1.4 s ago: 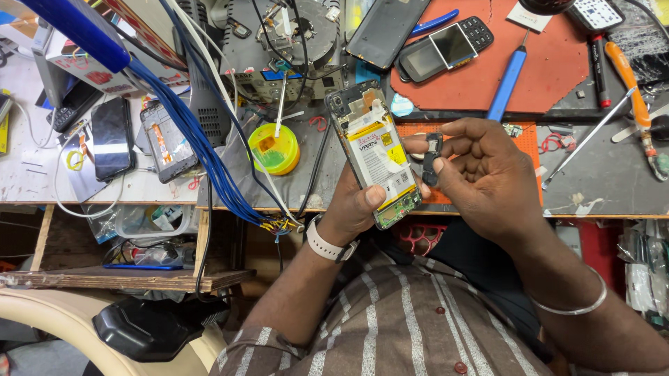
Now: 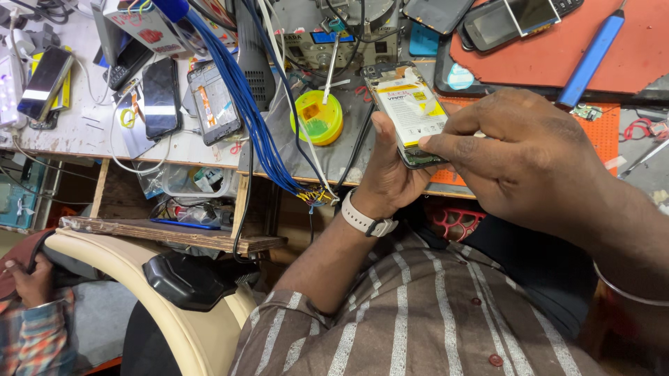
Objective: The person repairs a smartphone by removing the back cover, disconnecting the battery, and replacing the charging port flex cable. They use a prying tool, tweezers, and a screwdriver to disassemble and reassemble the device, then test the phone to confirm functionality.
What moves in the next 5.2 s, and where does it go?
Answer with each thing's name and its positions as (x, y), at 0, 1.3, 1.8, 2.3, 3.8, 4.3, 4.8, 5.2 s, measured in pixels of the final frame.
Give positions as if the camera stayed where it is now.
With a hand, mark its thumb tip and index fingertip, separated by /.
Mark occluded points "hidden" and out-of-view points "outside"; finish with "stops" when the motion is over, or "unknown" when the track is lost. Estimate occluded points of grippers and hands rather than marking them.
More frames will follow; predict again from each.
smartphone with exposed yellow-white battery: (408, 113) (408, 114) (409, 114) (408, 116) hidden hidden hidden (435, 173)

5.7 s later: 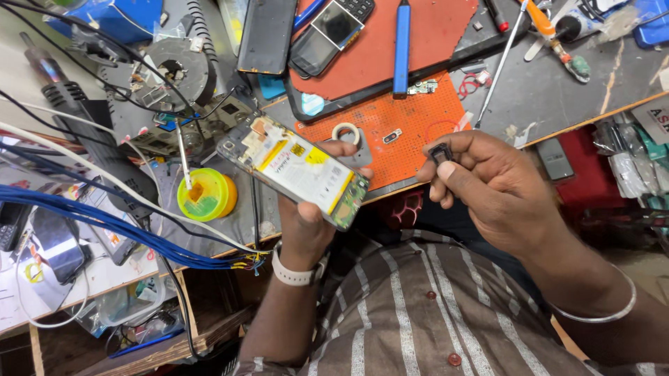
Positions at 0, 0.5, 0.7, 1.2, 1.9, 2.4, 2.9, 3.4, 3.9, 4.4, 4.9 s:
smartphone with exposed yellow-white battery: (294, 170) (292, 167) (293, 167) (294, 169) (296, 167) (328, 153) (319, 164) stops
black plastic speaker housing: (441, 158) (440, 152) (437, 160) (438, 161) (431, 160) (420, 151) (377, 168) (369, 177) (378, 192) stops
left hand: (301, 217)/(330, 146) (293, 205)/(327, 139) (297, 207)/(321, 136) (297, 210)/(319, 133) (298, 200)/(329, 136) (355, 172)/(330, 120) (360, 168)/(364, 169) (359, 166)/(367, 175) (362, 170)/(367, 178) stops
right hand: (445, 167)/(432, 158) (444, 166)/(433, 168) (443, 170)/(434, 177) (442, 173)/(442, 181) (442, 172)/(420, 161) (432, 162)/(423, 150) (387, 181)/(391, 163) (378, 188)/(374, 178) (383, 191)/(380, 183) stops

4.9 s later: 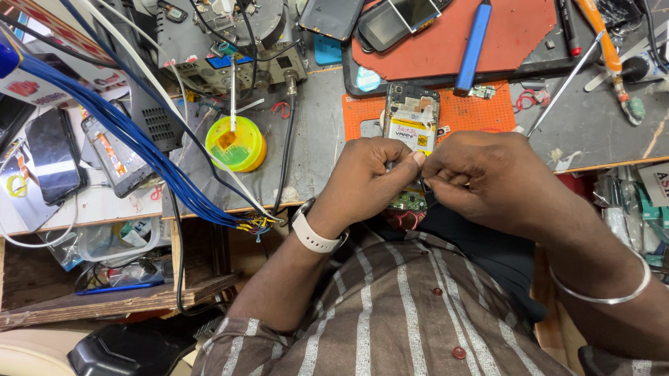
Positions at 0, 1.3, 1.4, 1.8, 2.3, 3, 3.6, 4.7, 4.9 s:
smartphone with exposed yellow-white battery: (409, 144) (409, 144) (409, 144) (409, 144) (409, 144) (338, 101) (375, 111) (355, 102) (351, 104)
black plastic speaker housing: (424, 183) (420, 153) (421, 157) (426, 168) (416, 155) (404, 156) stops
tiny rectangular speaker: hidden hidden hidden hidden hidden hidden hidden (432, 133) (415, 147)
left hand: (420, 159)/(413, 170) (414, 146)/(413, 153) (414, 147)/(414, 152) (417, 159)/(417, 156) (411, 148)/(411, 158) (364, 121)/(363, 113) (384, 131)/(343, 78) (370, 139)/(331, 71) (367, 139)/(331, 71)
right hand: (435, 183)/(436, 174) (430, 162)/(426, 145) (430, 160)/(424, 145) (432, 162)/(428, 145) (431, 149)/(426, 132) (436, 138)/(442, 119) (426, 160)/(426, 138) (442, 148)/(434, 129) (430, 146)/(424, 135)

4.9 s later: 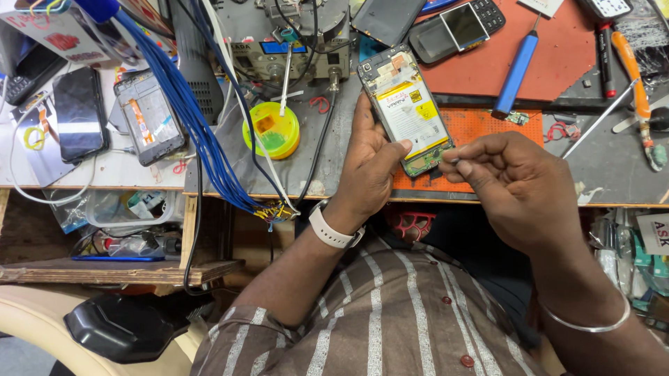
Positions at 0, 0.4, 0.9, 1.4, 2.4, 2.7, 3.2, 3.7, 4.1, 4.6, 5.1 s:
smartphone with exposed yellow-white battery: (406, 111) (401, 111) (393, 109) (390, 109) (380, 98) (378, 96) (402, 93) (443, 80) (437, 79) (423, 96) (439, 83)
tiny rectangular speaker: (454, 162) (426, 159) hidden hidden hidden hidden hidden hidden hidden hidden hidden
left hand: (407, 147)/(380, 77) (402, 145)/(376, 79) (399, 143)/(367, 77) (395, 144)/(360, 79) (391, 148)/(350, 80) (391, 150)/(349, 79) (389, 134)/(376, 75) (434, 141)/(391, 74) (432, 147)/(386, 75) (405, 47)/(414, 42) (451, 131)/(414, 54)
right hand: (468, 163)/(464, 152) (437, 162)/(435, 156) (416, 173)/(413, 165) (412, 175)/(408, 166) (406, 170)/(400, 158) (400, 167)/(396, 158) (437, 161)/(437, 155) (502, 140)/(500, 125) (488, 143)/(484, 125) (475, 152)/(478, 137) (490, 145)/(486, 131)

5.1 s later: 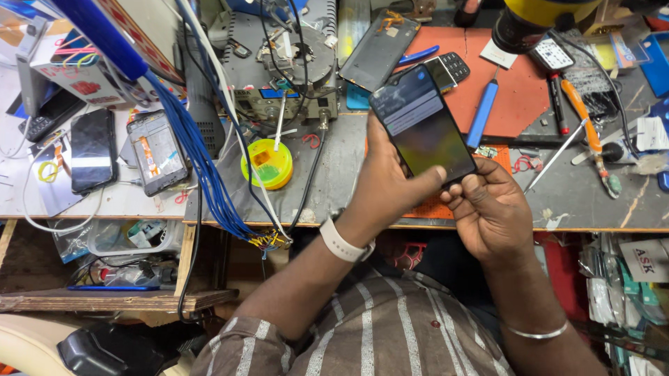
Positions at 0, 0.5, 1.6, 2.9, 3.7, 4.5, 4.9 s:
smartphone with exposed yellow-white battery: (422, 127) (434, 129) (425, 136) (422, 137) (418, 144) (409, 185) (408, 185)
left hand: (434, 168)/(399, 104) (456, 200)/(410, 118) (416, 177)/(433, 152) (419, 178)/(419, 144) (427, 173)/(414, 135) (433, 219)/(412, 131) (435, 220)/(415, 133)
right hand: (471, 179)/(467, 167) (475, 186)/(471, 170) (467, 190)/(468, 174) (469, 188)/(470, 173) (470, 189)/(475, 175) (471, 218)/(476, 218) (469, 219)/(474, 220)

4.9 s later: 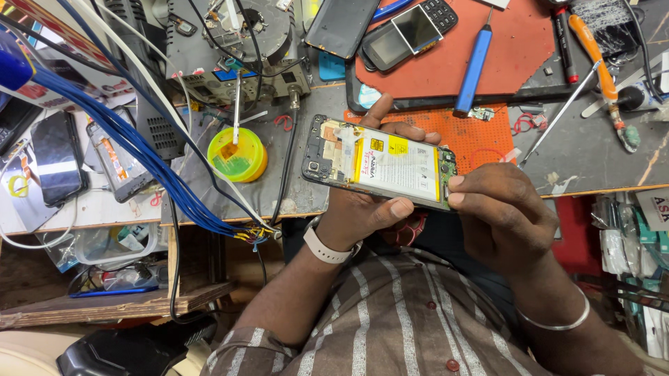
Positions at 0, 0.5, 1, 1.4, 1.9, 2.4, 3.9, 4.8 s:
smartphone with exposed yellow-white battery: (380, 163) (381, 164) (380, 164) (379, 164) (379, 163) (378, 165) (387, 153) (388, 149)
left hand: (410, 204)/(385, 99) (410, 203)/(386, 101) (410, 205)/(387, 105) (409, 205)/(386, 106) (406, 206)/(385, 104) (406, 211)/(389, 105) (408, 196)/(391, 112) (407, 190)/(391, 109)

